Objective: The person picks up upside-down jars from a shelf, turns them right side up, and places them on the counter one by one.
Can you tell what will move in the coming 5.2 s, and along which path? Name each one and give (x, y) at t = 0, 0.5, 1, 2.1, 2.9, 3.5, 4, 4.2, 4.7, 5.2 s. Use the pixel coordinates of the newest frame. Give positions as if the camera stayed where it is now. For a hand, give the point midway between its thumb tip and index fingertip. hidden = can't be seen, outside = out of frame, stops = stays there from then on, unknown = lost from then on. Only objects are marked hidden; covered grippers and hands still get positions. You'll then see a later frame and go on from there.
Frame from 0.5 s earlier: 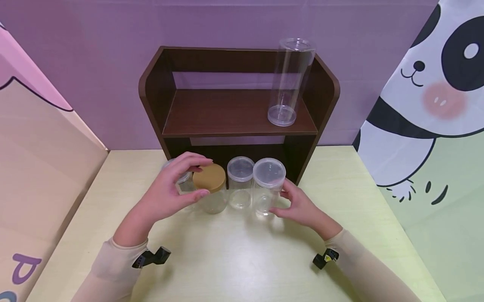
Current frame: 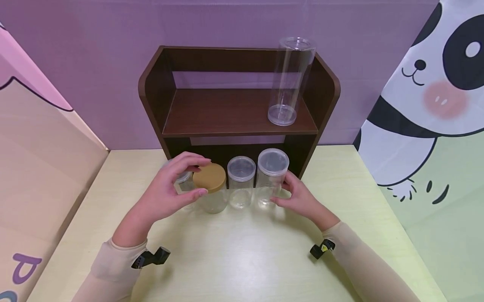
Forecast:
left hand: (203, 177) (201, 176) (201, 176) (179, 159) (150, 120) stops
right hand: (264, 186) (264, 186) (263, 190) (263, 191) (267, 190) (274, 185) (285, 158) (288, 141) (285, 115) (283, 99)

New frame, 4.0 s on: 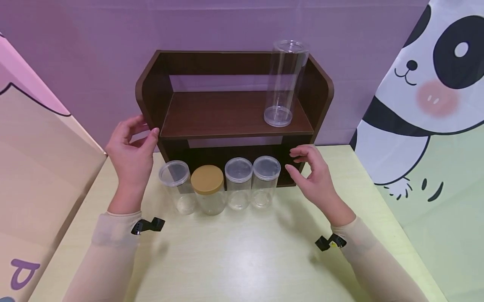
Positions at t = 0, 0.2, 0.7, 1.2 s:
right hand: (281, 159) (284, 142) (281, 116) (278, 101)

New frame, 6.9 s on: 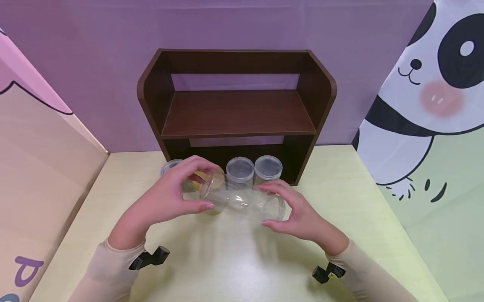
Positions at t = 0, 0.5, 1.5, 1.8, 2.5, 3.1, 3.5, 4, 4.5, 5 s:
clear plastic jar with translucent lid: (242, 198) (244, 201) (238, 195) (239, 194) (250, 194) (255, 201) (257, 206) (255, 207) (258, 206) (284, 196)
left hand: (212, 187) (205, 198) (199, 196) (199, 195) (215, 205) (231, 219) (242, 221) (248, 219) (247, 218) (242, 218)
right hand: (253, 204) (258, 201) (265, 193) (269, 191) (275, 180) (265, 184) (257, 189) (250, 192) (253, 191) (279, 180)

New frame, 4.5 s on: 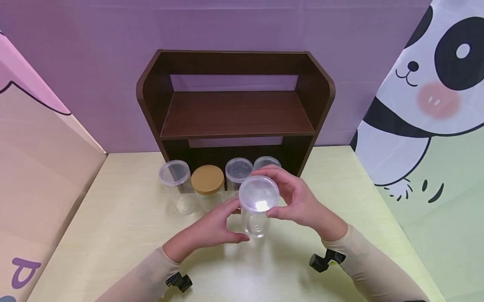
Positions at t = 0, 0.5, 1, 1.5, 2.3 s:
clear plastic jar with translucent lid: (257, 206) (283, 196) (299, 183) (295, 180) (291, 182)
right hand: (253, 191) (278, 181) (296, 169) (294, 165) (289, 168)

